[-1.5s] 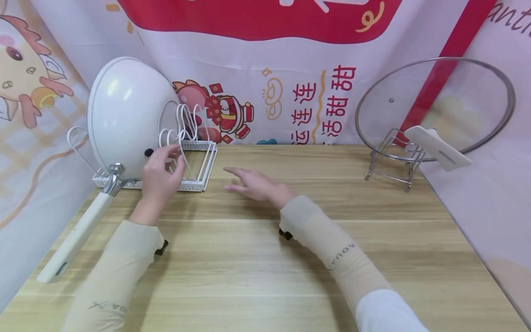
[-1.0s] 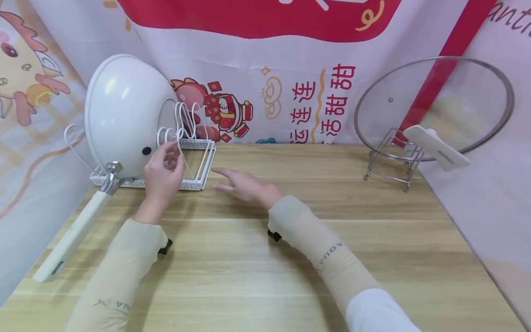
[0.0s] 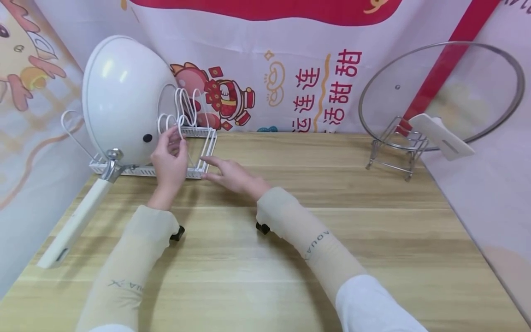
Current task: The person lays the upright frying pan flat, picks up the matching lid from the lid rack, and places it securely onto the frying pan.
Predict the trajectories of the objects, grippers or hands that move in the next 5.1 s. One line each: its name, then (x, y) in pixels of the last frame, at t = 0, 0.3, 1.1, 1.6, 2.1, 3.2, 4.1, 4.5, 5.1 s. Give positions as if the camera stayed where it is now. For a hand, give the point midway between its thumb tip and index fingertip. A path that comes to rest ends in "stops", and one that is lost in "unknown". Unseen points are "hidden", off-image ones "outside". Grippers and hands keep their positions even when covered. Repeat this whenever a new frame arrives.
white frying pan: (125, 108) (125, 108) (125, 108) (125, 108) (125, 108) (129, 109) (132, 109) (134, 110) (137, 111)
left hand: (178, 133) (178, 134) (178, 134) (177, 135) (179, 133) (182, 134) (186, 134) stops

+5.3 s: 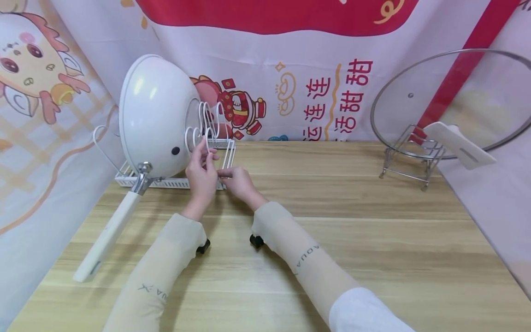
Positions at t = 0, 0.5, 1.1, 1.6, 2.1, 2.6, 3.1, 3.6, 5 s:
white frying pan: (156, 123) (159, 123) (161, 123) (162, 124) (165, 125) (167, 125) (169, 126) (172, 126) (178, 126)
white wire pan rack: (178, 162) (179, 163) (180, 163) (181, 164) (182, 164) (183, 165) (185, 165) (187, 165) (191, 165)
left hand: (204, 146) (207, 146) (210, 146) (211, 146) (213, 147) (215, 148) (217, 148) (220, 147) (226, 148)
right hand: (214, 176) (216, 176) (218, 177) (220, 177) (221, 177) (223, 178) (224, 178) (227, 178) (232, 178)

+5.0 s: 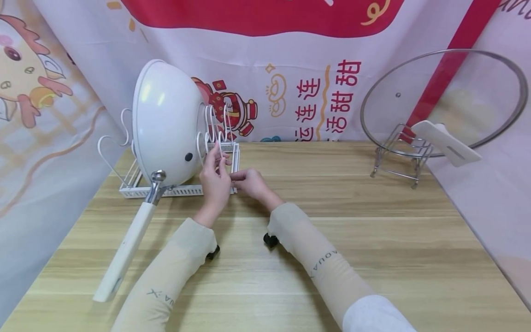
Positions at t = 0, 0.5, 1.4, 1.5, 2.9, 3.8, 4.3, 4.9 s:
white frying pan: (168, 129) (169, 130) (172, 130) (172, 130) (175, 129) (176, 129) (180, 129) (183, 128)
left hand: (217, 150) (219, 150) (222, 149) (222, 149) (225, 148) (226, 147) (230, 146) (233, 144)
right hand: (225, 180) (227, 180) (229, 180) (229, 180) (231, 178) (232, 178) (236, 177) (238, 176)

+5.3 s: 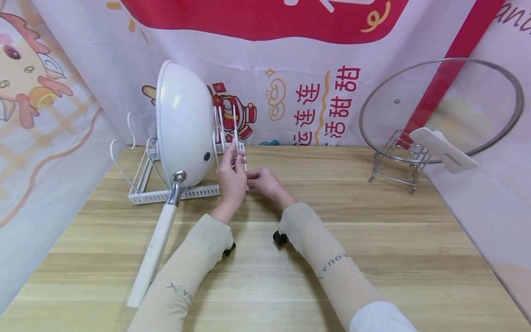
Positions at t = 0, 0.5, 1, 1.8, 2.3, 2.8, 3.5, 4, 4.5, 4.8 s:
white frying pan: (184, 130) (186, 130) (189, 130) (193, 129) stops
left hand: (234, 147) (236, 146) (237, 146) (241, 145) (243, 145) stops

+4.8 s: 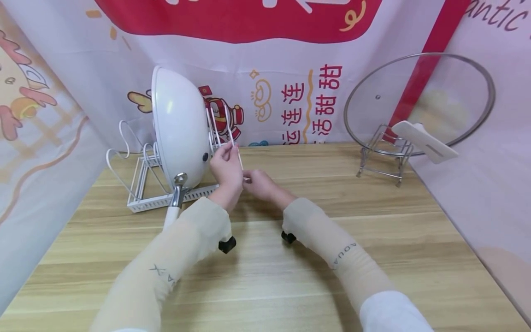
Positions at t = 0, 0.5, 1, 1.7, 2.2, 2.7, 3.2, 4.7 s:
left hand: (232, 143) (232, 147) (231, 147) (230, 155) (212, 173) (177, 186) (152, 193) (184, 216)
right hand: (235, 179) (236, 177) (237, 179) (227, 201) (219, 209) (213, 216) (204, 230) (179, 258)

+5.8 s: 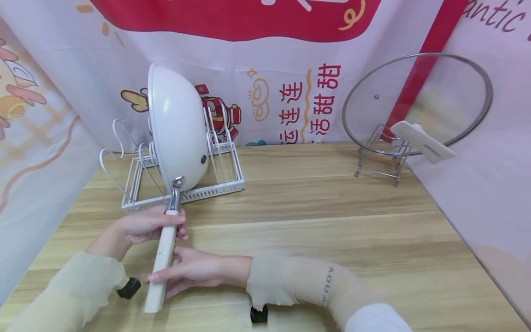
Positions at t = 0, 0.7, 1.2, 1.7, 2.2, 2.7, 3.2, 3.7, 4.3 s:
white frying pan: (177, 134) (177, 134) (177, 133) (178, 133) (177, 133) (176, 133) (174, 130) (170, 125) (165, 119)
left hand: (181, 221) (181, 221) (181, 225) (179, 227) (179, 228) (182, 227) (186, 223) (194, 219) (195, 216)
right hand: (152, 270) (150, 271) (148, 273) (148, 274) (148, 274) (155, 276) (164, 273) (174, 264) (178, 264)

